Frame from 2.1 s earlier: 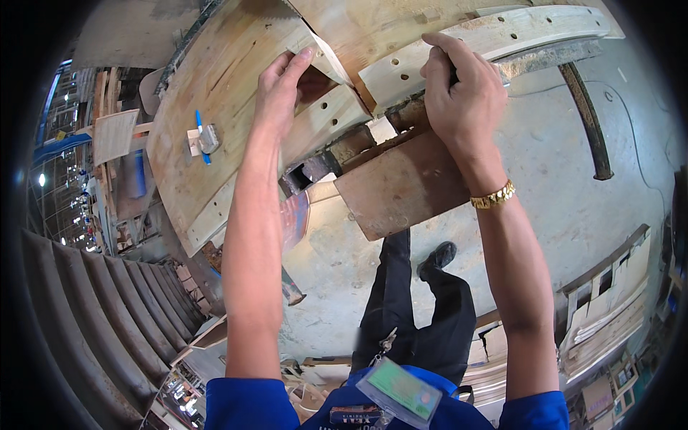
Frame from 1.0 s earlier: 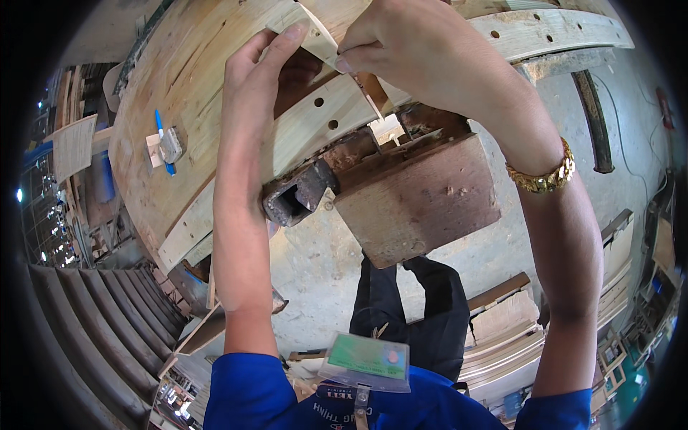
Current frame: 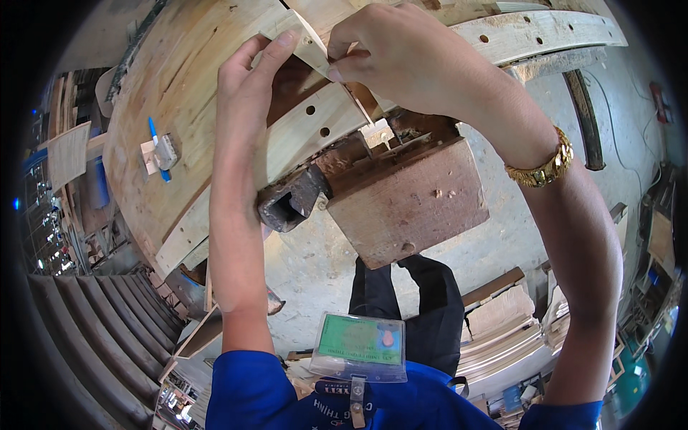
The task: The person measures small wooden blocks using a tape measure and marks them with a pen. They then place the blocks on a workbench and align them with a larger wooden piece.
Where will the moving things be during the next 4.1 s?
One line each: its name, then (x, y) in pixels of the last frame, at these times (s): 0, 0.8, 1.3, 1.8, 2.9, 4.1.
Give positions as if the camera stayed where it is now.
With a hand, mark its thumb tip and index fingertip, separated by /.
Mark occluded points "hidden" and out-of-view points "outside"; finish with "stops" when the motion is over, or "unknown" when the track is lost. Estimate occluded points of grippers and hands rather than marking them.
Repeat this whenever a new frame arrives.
pale wooden corner block with holes: (304, 43) (303, 43) (302, 42) (303, 42) (314, 62) (311, 75)
left hand: (291, 31)/(296, 46) (291, 32)/(296, 47) (293, 36)/(296, 50) (291, 33)/(295, 41) (322, 77)/(296, 41) (320, 82)/(298, 60)
right hand: (349, 63)/(374, 74) (345, 68)/(356, 68) (344, 67)/(352, 67) (344, 64)/(358, 68) (337, 96)/(339, 48) (344, 107)/(334, 56)

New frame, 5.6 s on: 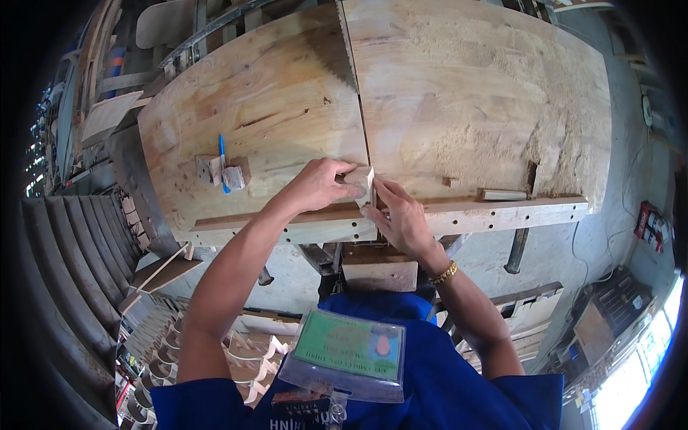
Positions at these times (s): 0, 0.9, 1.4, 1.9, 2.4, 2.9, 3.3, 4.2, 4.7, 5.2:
pale wooden corner block with holes: (362, 186) (366, 189) (363, 185) (365, 167) (359, 167) (366, 170) (373, 167) (254, 207) (266, 185) (266, 185)
silver tape measure: (234, 177) (234, 177) (234, 177) (234, 177) (234, 177) (234, 177) (234, 177) (282, 168) (305, 263) (297, 249)
left hand: (361, 194)/(359, 171) (367, 202)/(359, 169) (360, 191)/(360, 169) (360, 169)/(353, 161) (360, 164)/(352, 155) (365, 169)/(355, 160) (379, 168)/(367, 149) (281, 205)/(236, 188) (312, 254)/(316, 238) (306, 249)/(292, 242)
right hand: (366, 211)/(376, 180) (377, 216)/(380, 182) (373, 205)/(372, 184) (373, 183)/(367, 171) (369, 185)/(369, 177) (372, 187)/(368, 176) (377, 180)/(388, 164) (295, 173)/(291, 144) (316, 269)/(287, 228) (320, 260)/(313, 234)

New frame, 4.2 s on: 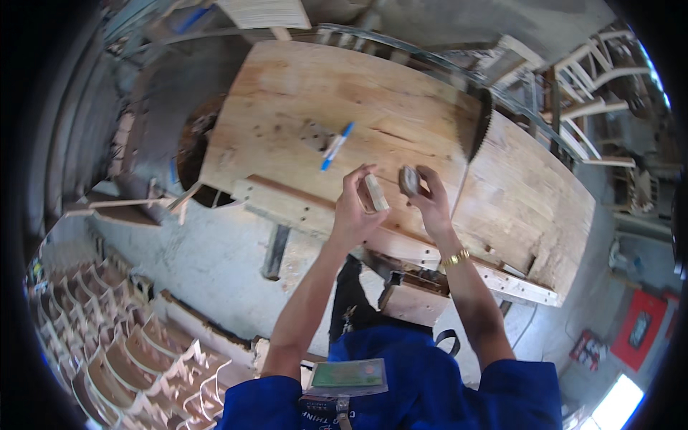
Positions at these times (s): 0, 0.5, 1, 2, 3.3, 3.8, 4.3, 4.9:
pale wooden corner block with holes: (373, 193) (390, 184) (390, 184) (390, 184) (390, 184) (381, 171) (371, 191) (451, 236)
silver tape measure: (410, 181) (406, 257) (401, 242) (372, 209) (431, 236) (420, 216) (394, 202) (359, 185)
left hand: (390, 207)/(368, 168) (401, 258)/(406, 248) (411, 249)/(405, 238) (385, 213)/(389, 211) (411, 241)/(418, 223) (384, 187)/(375, 159) (369, 209)/(368, 167) (431, 253)/(437, 192)
right hand: (409, 190)/(414, 169) (398, 272)/(404, 225) (404, 266)/(409, 243) (406, 213)/(407, 210) (406, 265)/(414, 226) (401, 219)/(426, 187) (400, 212)/(388, 177) (433, 278)/(474, 222)

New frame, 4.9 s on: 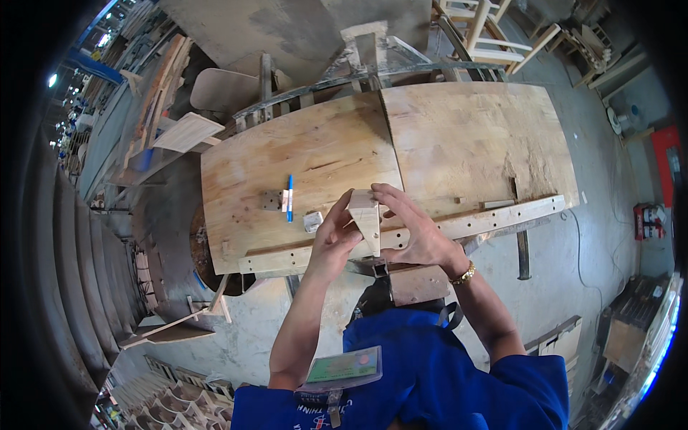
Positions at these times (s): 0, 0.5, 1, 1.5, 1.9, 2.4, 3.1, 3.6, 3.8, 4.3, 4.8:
pale wooden corner block with holes: (364, 216) (399, 213) (396, 212) (396, 208) (399, 205) (398, 203) (397, 202) (398, 203) (397, 203) (397, 204) (398, 210)
left hand: (359, 237)/(348, 192) (403, 235)/(385, 193) (399, 213)/(388, 204) (399, 209)/(389, 199) (402, 201)/(391, 195) (398, 197)/(388, 197) (396, 197)/(386, 199) (397, 198)/(388, 198) (394, 198)/(386, 197) (398, 200)/(388, 194) (402, 213)/(392, 206)
right hand: (382, 255)/(372, 194) (411, 239)/(410, 198) (408, 227)/(406, 209) (405, 222)/(400, 213) (405, 216)/(406, 217) (404, 211)/(405, 213) (402, 213)/(400, 215) (403, 214)/(401, 215) (402, 213)/(400, 213) (404, 213)/(403, 214) (410, 228)/(407, 215)

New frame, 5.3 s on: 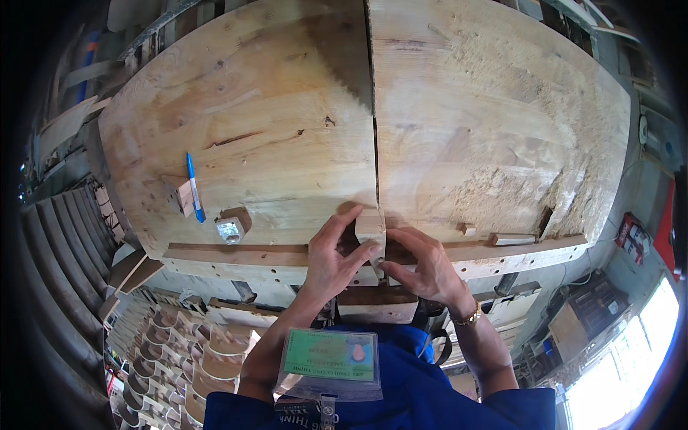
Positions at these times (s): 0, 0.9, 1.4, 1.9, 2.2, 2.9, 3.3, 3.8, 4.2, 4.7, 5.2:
pale wooden corner block with holes: (371, 231) (368, 231) (368, 230) (372, 229) (378, 223) (388, 220) (387, 218) (388, 218) (386, 218) (383, 218) (369, 215)
left hand: (378, 245)/(360, 210) (374, 244)/(358, 209) (372, 240)/(358, 207) (377, 230)/(360, 202) (381, 225)/(364, 195) (387, 219)/(374, 190) (385, 219)/(374, 190) (385, 221)/(375, 190) (385, 217)/(374, 188) (384, 214)/(375, 187) (372, 209)/(360, 188)
right hand: (384, 265)/(387, 232) (383, 266)/(385, 231) (383, 263)/(386, 229) (385, 262)/(385, 208) (388, 252)/(383, 194) (395, 247)/(397, 185) (397, 247)/(397, 185) (394, 247)/(396, 186) (395, 246)/(396, 185) (395, 246)/(393, 188) (385, 238)/(380, 188)

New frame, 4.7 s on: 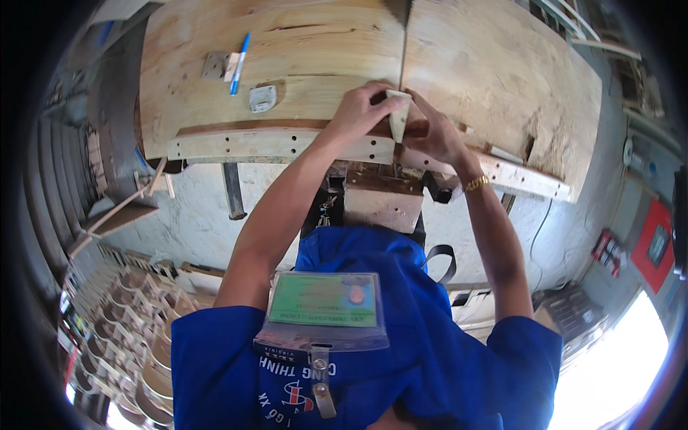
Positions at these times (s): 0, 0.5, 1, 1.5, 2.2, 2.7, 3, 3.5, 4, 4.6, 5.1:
pale wooden corner block with holes: (398, 112) (387, 105) (387, 105) (389, 95) (387, 105) (380, 109) (378, 105) (382, 106) (383, 109) (387, 108) (389, 112)
left hand: (401, 100)/(392, 90) (393, 92)/(379, 90) (390, 94)/(379, 88) (381, 120)/(382, 63) (374, 116)/(380, 94) (379, 109)/(379, 89) (379, 107)/(382, 86) (386, 109)/(383, 85) (391, 109)/(389, 89) (389, 114)/(383, 92) (385, 120)/(381, 100)
right hand: (405, 140)/(407, 91) (398, 127)/(399, 82) (398, 132)/(397, 85) (390, 120)/(401, 75) (394, 96)/(394, 73) (384, 96)/(382, 77) (381, 94)/(379, 76) (390, 102)/(391, 105) (392, 107)/(390, 105) (393, 111)/(394, 83) (397, 110)/(395, 86)

